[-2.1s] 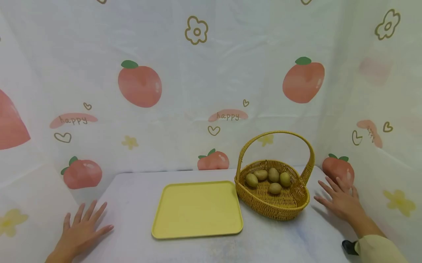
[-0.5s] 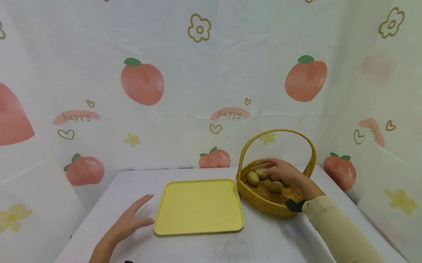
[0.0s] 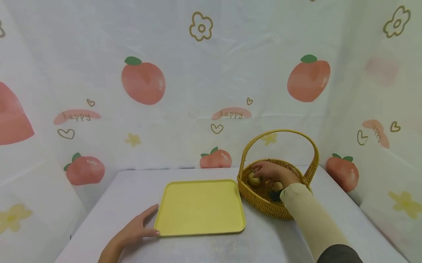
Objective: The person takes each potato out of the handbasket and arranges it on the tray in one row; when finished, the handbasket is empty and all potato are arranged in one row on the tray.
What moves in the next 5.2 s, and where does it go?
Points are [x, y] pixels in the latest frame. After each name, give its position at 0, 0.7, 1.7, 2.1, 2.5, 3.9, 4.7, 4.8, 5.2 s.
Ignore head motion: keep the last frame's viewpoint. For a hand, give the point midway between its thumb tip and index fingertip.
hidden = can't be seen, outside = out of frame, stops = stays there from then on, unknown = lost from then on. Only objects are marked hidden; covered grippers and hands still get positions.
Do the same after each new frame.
yellow-brown potato: [254, 179] [252, 179] [256, 170] [244, 175] [215, 185] [163, 216] stops
right hand: [251, 174] [250, 181] [252, 171] [239, 176] [211, 186] [160, 217] [197, 202] [204, 196] [240, 172]

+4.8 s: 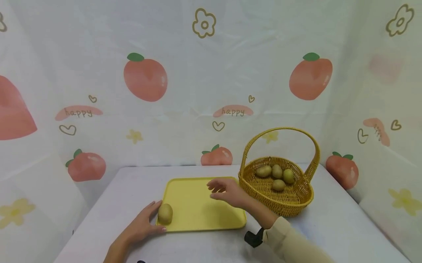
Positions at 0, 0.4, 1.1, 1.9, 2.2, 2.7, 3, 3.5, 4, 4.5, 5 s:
yellow-brown potato: [263, 172] [263, 172] [263, 172] [261, 173] [260, 173] [262, 168] [262, 166] [247, 173] [232, 178] [202, 194] [181, 208]
right hand: [206, 193] [242, 169] [257, 163] [254, 173] [255, 173] [256, 164] [256, 166] [243, 173] [226, 178] [195, 195] [174, 208]

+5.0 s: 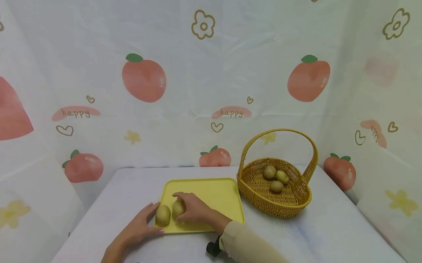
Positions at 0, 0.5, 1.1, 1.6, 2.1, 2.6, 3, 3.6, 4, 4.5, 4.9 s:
yellow-brown potato: [179, 209] [178, 211] [190, 208] [190, 208] [186, 211] [188, 209] [183, 211] [177, 213] stops
right hand: [172, 209] [170, 211] [197, 196] [208, 198] [181, 211] [184, 212] [177, 213] [175, 212] [196, 199] [238, 174] [258, 164]

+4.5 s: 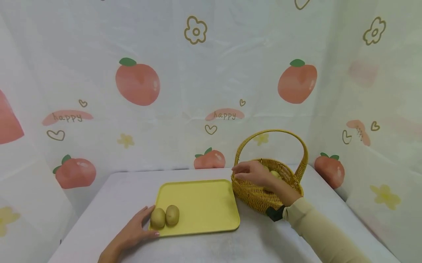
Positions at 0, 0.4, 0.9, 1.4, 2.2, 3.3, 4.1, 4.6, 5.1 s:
round brown potato: [262, 173] [262, 173] [262, 174] [259, 175] [251, 174] [195, 205] [186, 213] stops
right hand: [232, 175] [252, 165] [257, 171] [254, 176] [245, 175] [190, 208] [182, 214] [208, 196] [238, 177]

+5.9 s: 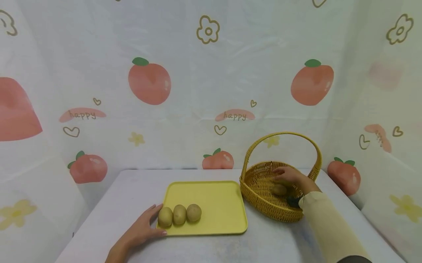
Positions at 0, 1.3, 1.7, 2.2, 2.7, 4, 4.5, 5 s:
yellow-green potato: [285, 182] [270, 171] [260, 175] [241, 183] [218, 200] [209, 211] stops
right hand: [272, 177] [266, 172] [255, 177] [235, 186] [213, 203] [200, 211] [200, 211] [219, 197]

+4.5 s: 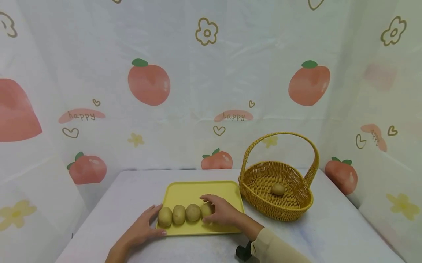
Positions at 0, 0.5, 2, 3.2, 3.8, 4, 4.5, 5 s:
small brown potato: [278, 190] [278, 190] [278, 190] [267, 182] [250, 181] [241, 188] [225, 204] [221, 211]
right hand: [199, 211] [218, 197] [269, 193] [260, 181] [245, 185] [236, 192] [220, 208] [215, 213]

